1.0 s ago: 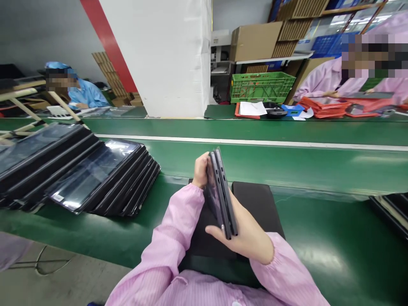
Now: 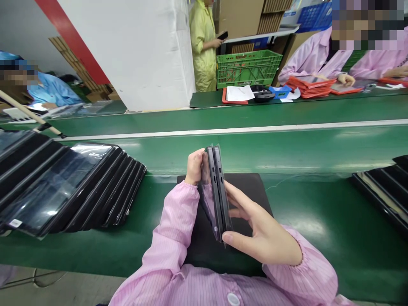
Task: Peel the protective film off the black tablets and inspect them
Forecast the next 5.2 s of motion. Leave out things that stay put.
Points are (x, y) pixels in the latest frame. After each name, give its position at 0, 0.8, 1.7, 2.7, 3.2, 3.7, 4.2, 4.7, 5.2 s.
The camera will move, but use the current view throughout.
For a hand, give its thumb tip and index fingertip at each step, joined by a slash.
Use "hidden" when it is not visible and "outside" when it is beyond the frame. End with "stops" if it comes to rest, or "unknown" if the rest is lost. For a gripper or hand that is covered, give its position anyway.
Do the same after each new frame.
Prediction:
dark grey tablet: (223, 194) (233, 175) (236, 177) (229, 161) (231, 173) (233, 186) (233, 197) (235, 209) (239, 211)
dark grey tablet: (213, 196) (220, 178) (223, 179) (218, 165) (220, 174) (221, 186) (221, 196) (221, 208) (224, 209)
left hand: (198, 152)/(205, 164) (204, 145)/(202, 159) (203, 145)/(206, 153) (205, 143)/(208, 150) (204, 145)/(207, 152) (204, 149)/(207, 155) (206, 151)/(209, 158) (207, 158)/(211, 162) (209, 160)/(212, 162)
right hand: (220, 233)/(219, 175) (226, 217)/(226, 164) (226, 216)/(227, 166) (214, 193)/(225, 157) (216, 207)/(225, 167) (218, 222)/(225, 171) (223, 249)/(225, 178) (227, 245)/(227, 180) (226, 240)/(227, 178)

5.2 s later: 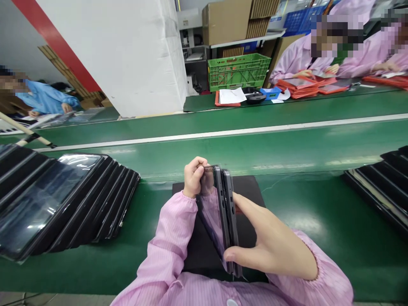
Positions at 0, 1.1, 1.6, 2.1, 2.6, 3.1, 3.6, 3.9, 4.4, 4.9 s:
dark grey tablet: (232, 218) (246, 233) (200, 209) (192, 191) (192, 191) (195, 191) (190, 189) (189, 189) (190, 194) (192, 193)
dark grey tablet: (217, 218) (224, 230) (192, 212) (185, 195) (185, 194) (189, 195) (184, 192) (183, 192) (184, 197) (186, 196)
left hand: (201, 166)/(204, 168) (202, 171)/(205, 172) (159, 154)/(178, 161) (158, 149)/(176, 153) (164, 148)/(178, 150) (165, 148)/(177, 150) (164, 149)/(177, 150) (164, 149)/(177, 149) (168, 148)/(182, 148) (170, 149)/(182, 147)
right hand: (219, 252)/(217, 186) (220, 231)/(214, 187) (208, 251)/(193, 207) (204, 252)/(189, 193) (202, 213)/(188, 196) (209, 213)/(191, 196) (205, 236)/(189, 192) (201, 237)/(188, 193) (204, 254)/(191, 191) (207, 246)/(191, 191)

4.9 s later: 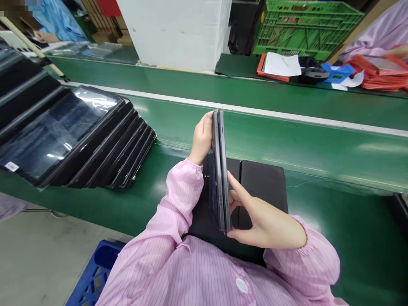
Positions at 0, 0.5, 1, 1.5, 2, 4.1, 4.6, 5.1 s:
dark grey tablet: (224, 172) (234, 179) (240, 190) (243, 198) (249, 206) (266, 210) (265, 218) (269, 212)
dark grey tablet: (217, 173) (224, 181) (230, 192) (233, 199) (239, 206) (250, 211) (248, 217) (251, 212)
left hand: (210, 112)/(222, 115) (218, 116)/(229, 116) (226, 123)/(242, 120) (234, 128)/(249, 125) (243, 137)/(261, 132) unknown
right hand: (229, 230)/(226, 170) (231, 220)/(235, 163) (231, 229)/(232, 168) (231, 225)/(238, 167) (227, 212)/(231, 176) (255, 271)/(273, 190) (248, 272)/(266, 196) (251, 260)/(264, 185)

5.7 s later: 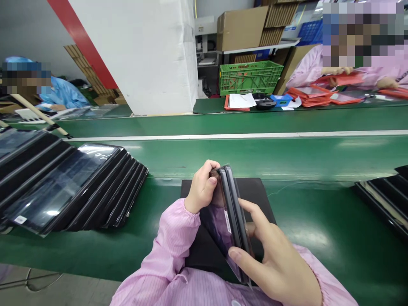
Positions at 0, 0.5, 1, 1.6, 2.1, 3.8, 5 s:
dark grey tablet: (239, 221) (247, 237) (228, 217) (214, 196) (215, 200) (224, 221) (227, 226)
dark grey tablet: (225, 223) (230, 237) (216, 222) (206, 198) (206, 202) (216, 220) (218, 225)
left hand: (211, 177)/(219, 173) (212, 181)/(222, 180) (194, 159)/(207, 168) (193, 149)/(198, 162) (194, 149)/(197, 164) (225, 195)/(223, 164) unknown
right hand: (230, 244)/(226, 200) (230, 249)/(222, 203) (221, 265)/(214, 221) (217, 248)/(217, 240) (222, 258)/(212, 237) (220, 191)/(219, 160) (229, 176)/(224, 167)

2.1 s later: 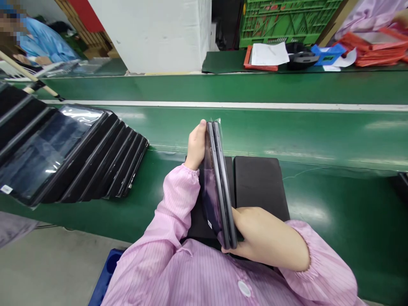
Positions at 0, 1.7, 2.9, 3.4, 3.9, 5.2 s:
dark grey tablet: (226, 184) (250, 227) (249, 230) (219, 230) (221, 173) hidden
dark grey tablet: (215, 186) (230, 220) (232, 225) (209, 222) hidden hidden
clear protective film: hidden hidden hidden hidden (221, 173) (159, 170)
left hand: (204, 118)/(206, 139) (247, 188)/(247, 142) unknown
right hand: (227, 244)/(218, 221) (240, 181)/(244, 136) (255, 161)/(248, 146) (230, 173)/(227, 160) (240, 160)/(237, 162) (185, 210)/(192, 217)

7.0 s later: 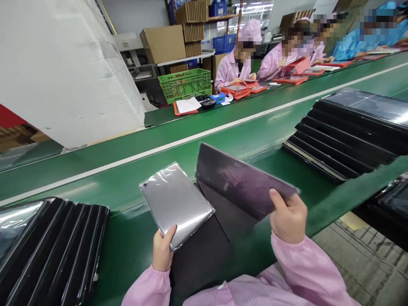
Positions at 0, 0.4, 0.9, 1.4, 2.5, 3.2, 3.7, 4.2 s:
dark grey tablet: (244, 183) (233, 195) (228, 195) (221, 188) stops
dark grey tablet: (177, 205) (169, 202) (171, 201) (177, 200) (189, 199) (189, 205) (187, 208) (204, 207)
clear protective film: (244, 183) (233, 195) (228, 195) (221, 188) stops
clear protective film: (177, 205) (169, 202) (171, 201) (177, 200) hidden (131, 274) (182, 199) (204, 207)
left hand: (175, 223)/(174, 220) (166, 222)/(164, 217) (169, 222)/(168, 219) (182, 232)/(182, 227) (185, 236)/(187, 233) (181, 236)/(184, 235) (181, 235)/(179, 232) (179, 227)/(182, 210)
right hand: (263, 191)/(260, 185) (240, 222)/(228, 222) (237, 240)/(226, 231) (201, 189)/(202, 189) unknown

